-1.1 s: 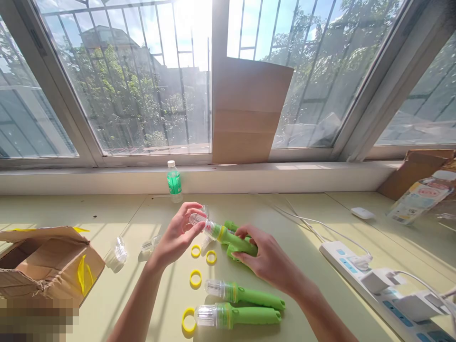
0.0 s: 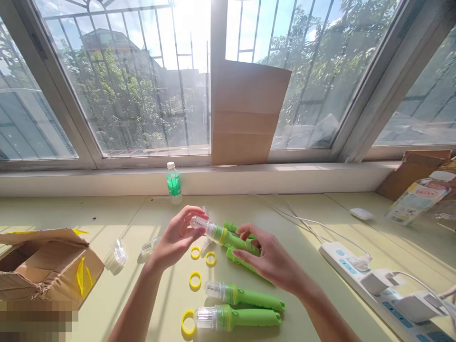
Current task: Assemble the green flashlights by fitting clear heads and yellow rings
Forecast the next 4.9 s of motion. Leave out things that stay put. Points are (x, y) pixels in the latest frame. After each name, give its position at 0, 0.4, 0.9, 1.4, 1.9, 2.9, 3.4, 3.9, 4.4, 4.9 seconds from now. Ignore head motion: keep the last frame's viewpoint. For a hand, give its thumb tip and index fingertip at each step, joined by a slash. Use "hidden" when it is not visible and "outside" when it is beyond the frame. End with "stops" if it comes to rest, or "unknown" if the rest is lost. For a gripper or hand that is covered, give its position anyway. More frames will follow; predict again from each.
green flashlight body: (236, 242) (237, 242) (235, 242) (231, 245) (226, 251) (221, 248) (220, 246) (226, 261) (219, 250) (226, 255)
clear flashlight head: (201, 224) (202, 226) (203, 227) (205, 231) (203, 243) (199, 240) (200, 240) hidden hidden hidden
left hand: (207, 229)/(205, 217) (209, 230)/(208, 220) (205, 217)/(206, 219) (208, 222)/(203, 230) (203, 221)/(191, 240) (200, 220)/(192, 244) (202, 217)/(192, 241) (208, 233)/(197, 251) (196, 216)/(190, 242) (216, 236)/(205, 244)
right hand: (237, 246)/(238, 244) (237, 247)/(238, 249) (233, 246)/(230, 240) (233, 247)/(235, 258) (228, 250)/(231, 269) (222, 254)/(218, 254) (227, 255)/(223, 241) (225, 259)/(231, 279) (222, 256)/(219, 248) (225, 263)/(232, 269)

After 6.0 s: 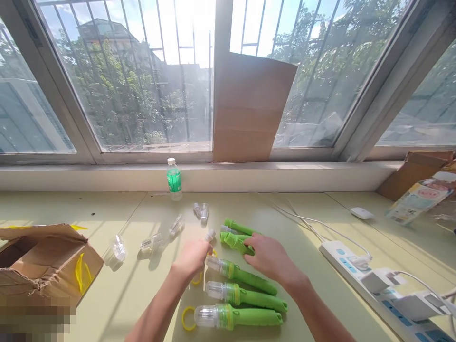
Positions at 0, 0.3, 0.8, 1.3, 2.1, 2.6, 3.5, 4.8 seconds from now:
green flashlight body: (241, 245) (239, 239) (234, 237) stops
yellow ring: (208, 253) (207, 252) (210, 224) (212, 224) (205, 222) (213, 228) (217, 223) (214, 221)
right hand: (251, 253)/(251, 259) (246, 247)/(246, 250) (239, 243)/(230, 232) (239, 244)/(229, 232) (241, 244)/(231, 233) (239, 245)/(229, 233) (242, 241)/(232, 228) (234, 241)/(226, 240)

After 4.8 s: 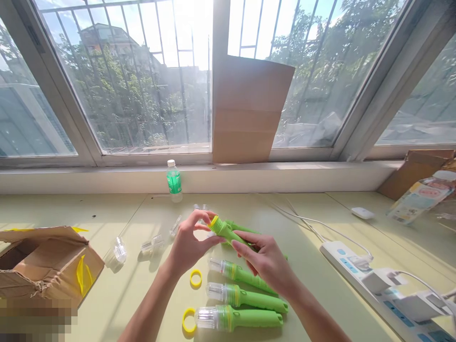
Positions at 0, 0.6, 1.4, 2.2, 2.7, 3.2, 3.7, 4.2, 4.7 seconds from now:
green flashlight body: (234, 237) (239, 240) (240, 238) (237, 240) (241, 239) (240, 239) (244, 243) (240, 239) (239, 238)
yellow ring: (214, 222) (220, 219) (223, 222) (221, 226) (225, 226) (228, 225) (232, 229) (228, 226) (229, 225)
left hand: (224, 238)/(212, 227) (229, 238)/(216, 228) (223, 236)/(220, 231) (223, 237)/(221, 232) (225, 238)/(221, 234) (223, 236)/(224, 231) (225, 238)/(227, 235) (223, 237)/(226, 234) (224, 236)/(226, 230)
right hand: (234, 242)/(226, 241) (232, 245)/(235, 237) (236, 244)/(238, 250) (237, 241)/(239, 254) (239, 239)/(238, 252) (239, 239)/(238, 253) (244, 235)/(243, 250) (239, 240)/(237, 247) (241, 237)/(239, 253)

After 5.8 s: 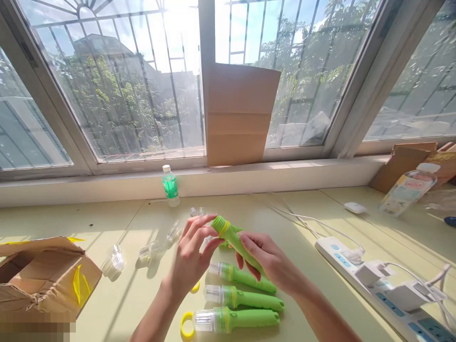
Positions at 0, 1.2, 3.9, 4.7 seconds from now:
green flashlight body: (238, 243) (237, 242) (270, 189) (241, 209)
yellow ring: (224, 228) (224, 225) (268, 173) (234, 205)
white LED insert: hidden hidden (205, 241) (204, 230)
left hand: (216, 237)/(218, 237) (217, 237)/(211, 243) (298, 337)/(281, 333) (204, 236)/(203, 236)
right hand: (238, 236)/(237, 256) (232, 241)/(232, 253) (273, 179)/(262, 183) (242, 215)/(237, 213)

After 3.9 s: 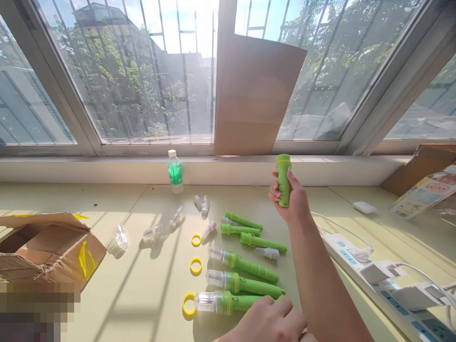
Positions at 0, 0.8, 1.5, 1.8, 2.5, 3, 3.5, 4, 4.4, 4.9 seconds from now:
green flashlight body: (284, 181) (252, 198) (245, 218) (252, 207) (256, 202) (243, 210) (233, 207) (235, 213) (223, 216) (216, 230)
yellow ring: (284, 163) (246, 192) (236, 216) (246, 193) (250, 187) (236, 204) (222, 201) (225, 209) (213, 211) (205, 223)
white LED insert: (209, 229) (210, 217) (217, 217) (230, 184) (232, 178) (217, 200) (207, 198) (210, 205) hidden hidden
clear flashlight head: (205, 205) (205, 205) (205, 205) (205, 205) (208, 203) (208, 192) (203, 190) (207, 198) (203, 205) (199, 219)
left hand: (300, 326)/(283, 321) (209, 223)/(207, 224) (217, 219)/(216, 215) (200, 204)/(199, 198) (206, 206)/(203, 209) (201, 194)/(202, 202) (208, 195)/(201, 183) (209, 206)/(206, 189) (200, 193)/(196, 211) (201, 198)/(192, 219)
right hand: (288, 170)/(275, 175) (252, 205)/(246, 203) (244, 227)/(239, 222) (249, 209)/(241, 212) (250, 203)/(239, 202) (242, 218)/(237, 217) (230, 217)/(233, 214) (237, 219)/(239, 229) (225, 220)/(223, 227) (217, 236)/(214, 239)

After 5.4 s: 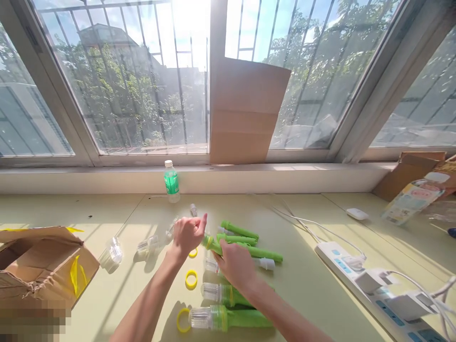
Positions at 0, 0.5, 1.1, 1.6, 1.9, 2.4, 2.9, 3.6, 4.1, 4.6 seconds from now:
green flashlight body: (215, 247) (217, 244) (217, 263) (222, 252) (236, 256) (244, 265) stops
yellow ring: (209, 242) (211, 239) (211, 256) (219, 253) (223, 252) (228, 256) stops
green flashlight body: (262, 254) (262, 254) (262, 254) (262, 254) (262, 254) (248, 254) (253, 252) (226, 224) (222, 220) (226, 218)
yellow ring: (192, 252) (192, 252) (192, 252) (192, 252) (192, 252) (193, 249) (192, 253) (207, 220) (208, 216) (205, 212)
left hand: (206, 218)/(195, 239) (204, 216)/(195, 236) (205, 225)/(196, 242) (210, 231)/(202, 244) (198, 223)/(196, 229) (194, 253)/(197, 247) (192, 255)/(190, 252) (213, 216)/(204, 223) (212, 220)/(207, 218) (205, 210)/(203, 211)
right hand: (215, 254)/(218, 260) (220, 252)/(221, 255) (215, 268)/(222, 271) (220, 259)/(226, 265) (236, 253)/(235, 248) (250, 257)/(240, 252) (262, 255)/(253, 255) (224, 230)/(223, 221) (225, 227)/(221, 220) (227, 224)/(222, 218)

